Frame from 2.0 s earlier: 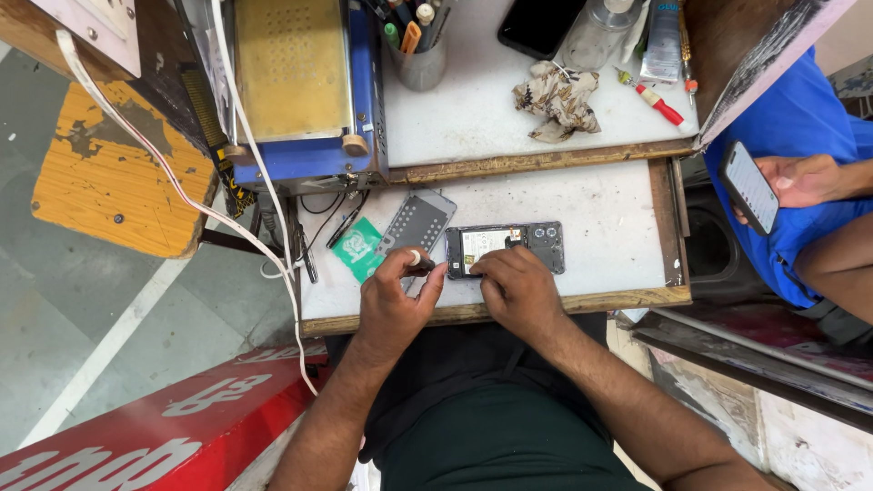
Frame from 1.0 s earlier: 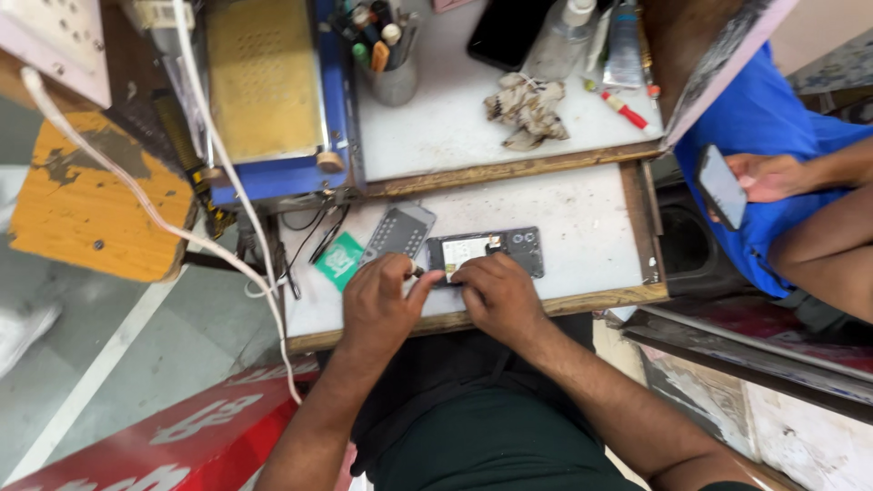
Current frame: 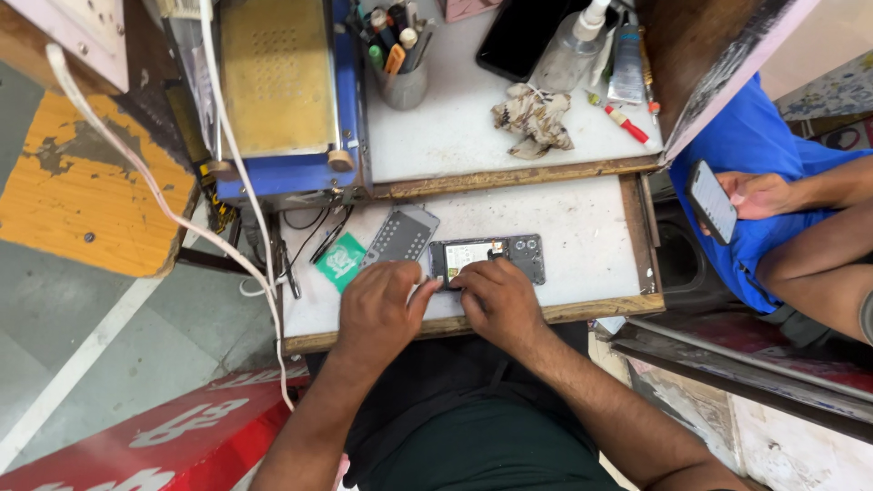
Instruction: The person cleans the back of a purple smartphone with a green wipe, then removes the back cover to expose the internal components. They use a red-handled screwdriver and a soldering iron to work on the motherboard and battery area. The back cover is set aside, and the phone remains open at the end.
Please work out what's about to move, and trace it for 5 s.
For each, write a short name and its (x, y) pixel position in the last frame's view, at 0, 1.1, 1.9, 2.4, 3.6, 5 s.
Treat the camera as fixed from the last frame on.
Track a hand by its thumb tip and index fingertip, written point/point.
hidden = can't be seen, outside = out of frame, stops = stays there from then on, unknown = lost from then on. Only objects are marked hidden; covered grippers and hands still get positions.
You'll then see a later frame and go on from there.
small dark precision screwdriver: (423, 278) (414, 278) (414, 281) (426, 286) (431, 286) (443, 274)
left hand: (435, 283)/(414, 268) (432, 282)/(400, 272) (437, 281)/(404, 275) (444, 289)/(415, 280) (449, 291)/(428, 277) (448, 278)/(432, 261)

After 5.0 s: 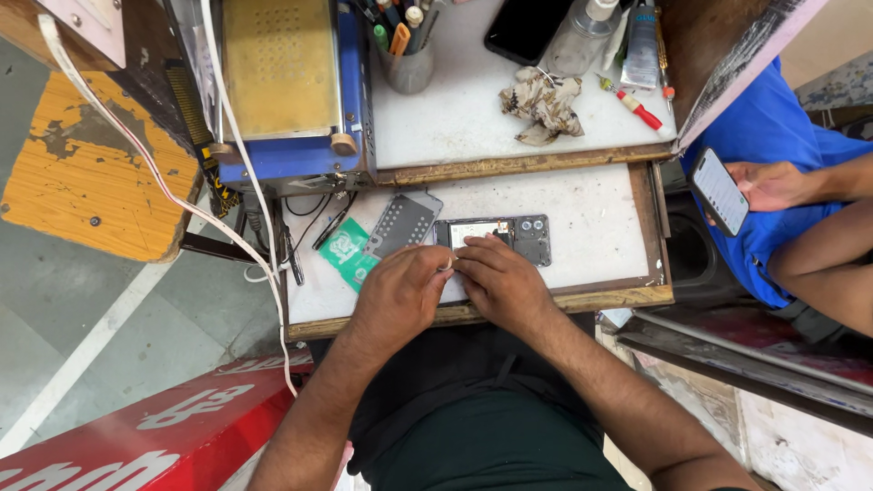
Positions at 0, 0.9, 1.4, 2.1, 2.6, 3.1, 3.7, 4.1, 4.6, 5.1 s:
small dark precision screwdriver: (447, 263) (428, 262) (419, 256) (406, 247) (381, 244) (389, 249) (477, 205) (499, 211) hidden hidden
gray perforated phone back cover: (402, 228) (402, 228) (402, 228) (402, 228) (402, 228) (395, 217) (384, 225) stops
left hand: (453, 267)/(437, 249) (453, 270)/(430, 255) (456, 267)/(431, 252) (424, 254)/(389, 236) (399, 250)/(367, 228) (398, 252)/(367, 220) (493, 213)/(471, 189) (512, 218)/(500, 196) (515, 209)/(501, 182) (518, 209)/(506, 185)
right hand: (464, 277)/(459, 263) (465, 277)/(458, 262) (464, 279)/(459, 262) (460, 282)/(453, 270) (529, 277)/(535, 214) (521, 276)/(535, 227) (516, 280)/(527, 225) (516, 275)/(525, 222) (515, 240)/(515, 217) (517, 240)/(516, 217)

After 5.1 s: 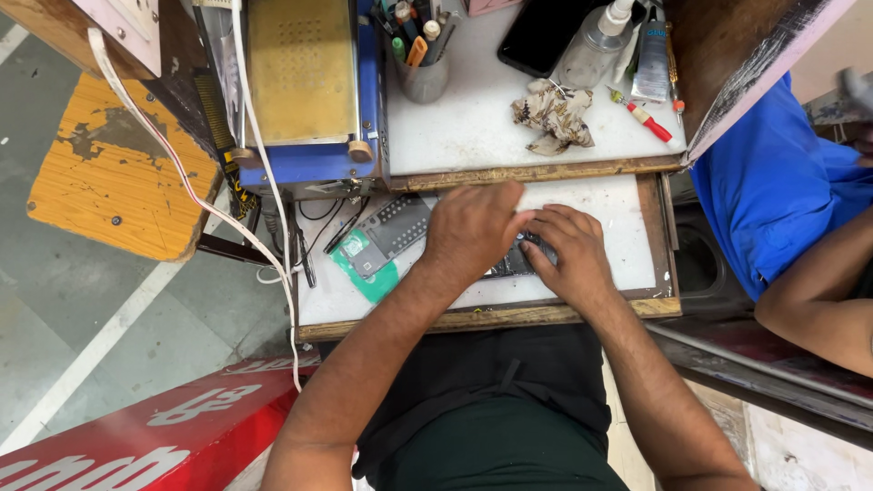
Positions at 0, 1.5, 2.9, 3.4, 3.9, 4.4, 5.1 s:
small dark precision screwdriver: hidden (494, 225) hidden hidden (510, 233) (503, 246) (515, 246)
left hand: (527, 217)/(515, 192) (510, 236)/(493, 206) (529, 242)/(525, 219) (530, 243)/(523, 217) (523, 242)/(506, 215) (517, 258)/(497, 231) (527, 261)/(509, 235)
right hand: (525, 247)/(525, 225) (524, 249)/(523, 228) (529, 256)/(526, 236) (528, 254)/(525, 233) (528, 256)/(523, 236) (522, 254)/(517, 239) (567, 236)/(545, 216)

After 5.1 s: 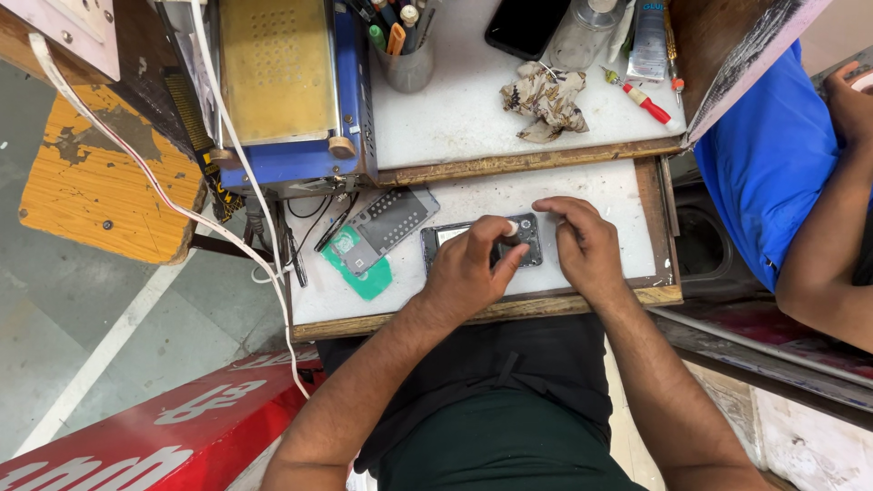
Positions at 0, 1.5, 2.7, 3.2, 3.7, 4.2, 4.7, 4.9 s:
small dark precision screwdriver: (510, 237) hidden hidden (544, 225) (539, 226) (518, 219) (533, 234) (533, 236)
left hand: (524, 252)/(504, 227) (543, 241)/(567, 223) (549, 244)/(553, 209) (552, 241)/(545, 212) (551, 239)/(545, 212) (535, 229)/(518, 200) (549, 251)/(535, 216) (548, 250)/(534, 218)
right hand: (565, 225)/(541, 205) (552, 232)/(539, 205) (538, 248)/(526, 211) (541, 257)/(531, 211) (546, 252)/(534, 223) (553, 248)/(531, 228) (556, 243)/(532, 227) (557, 242)/(529, 224)

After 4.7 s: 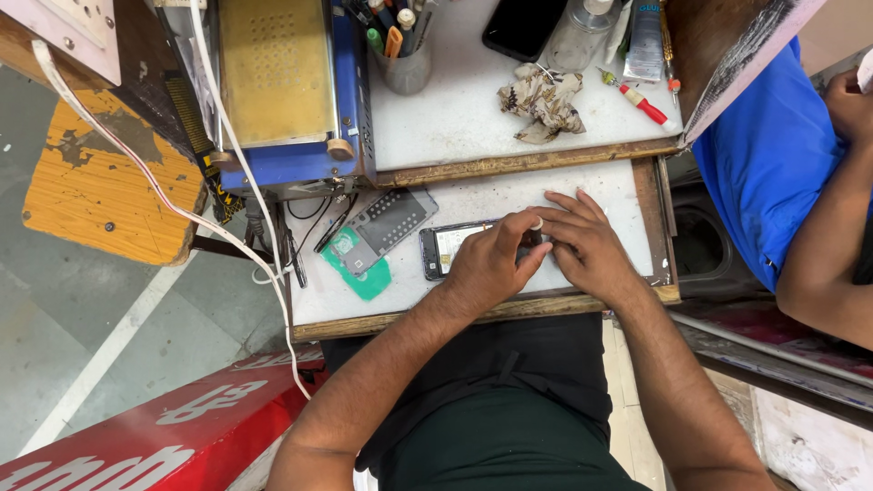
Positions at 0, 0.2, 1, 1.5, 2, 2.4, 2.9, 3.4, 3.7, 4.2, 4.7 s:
small dark precision screwdriver: (532, 235) (532, 236) hidden hidden (561, 240) (556, 240) (550, 240) (502, 211) (507, 204) (515, 202) (555, 211)
left hand: (547, 251)/(534, 217) (546, 250)/(532, 219) (565, 252)/(560, 230) (563, 255)/(561, 226) (562, 252)/(559, 221) (563, 254)/(559, 224) (561, 257)/(554, 225) (521, 221)/(497, 194) (524, 214)/(501, 189) (530, 211)/(513, 186) (553, 218)/(559, 185)
right hand: (555, 243)/(531, 227) (556, 242)/(528, 224) (546, 246)/(531, 225) (551, 250)/(533, 225) (547, 247)/(535, 228) (547, 246)/(531, 220) (550, 249)/(530, 220) (555, 243)/(536, 204) (554, 238)/(546, 191) (537, 243)/(536, 216) (539, 245)/(541, 220)

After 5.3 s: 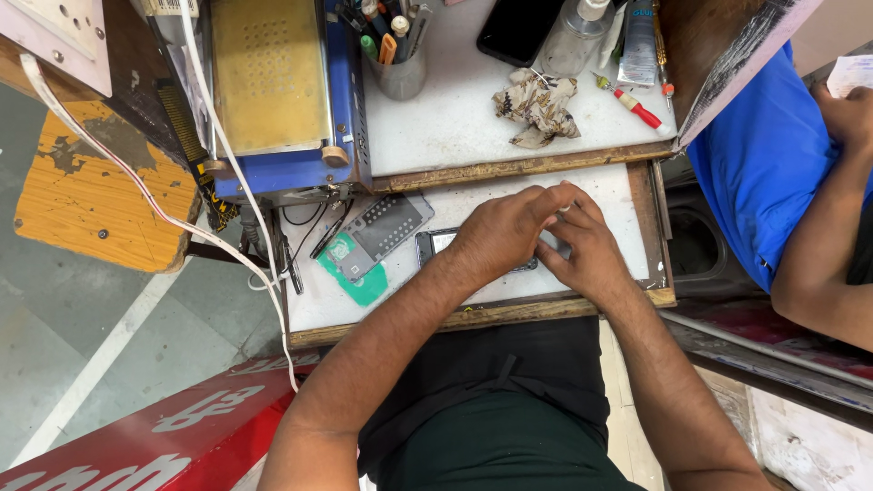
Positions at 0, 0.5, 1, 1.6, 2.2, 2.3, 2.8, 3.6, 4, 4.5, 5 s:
small dark precision screwdriver: (558, 214) (559, 212) (561, 210) (529, 196) (502, 184) (495, 184) (491, 190) (498, 193) (520, 205) (529, 199) hidden
left hand: (551, 221)/(567, 185) (553, 216)/(565, 178) (558, 220)/(563, 185) (555, 211)/(542, 181) (523, 192)/(493, 156) (514, 188)/(479, 156) (505, 189)/(468, 163) (515, 204)/(490, 170) (533, 218)/(524, 186) (545, 213)/(541, 179) (550, 215)/(544, 186)
right hand: (532, 247)/(533, 220) (527, 257)/(533, 222) (524, 260)/(533, 225) (524, 262)/(530, 219) (525, 262)/(528, 217) (524, 262)/(528, 217) (532, 247)/(533, 223) (543, 230)/(542, 214) (528, 249)/(533, 222) stops

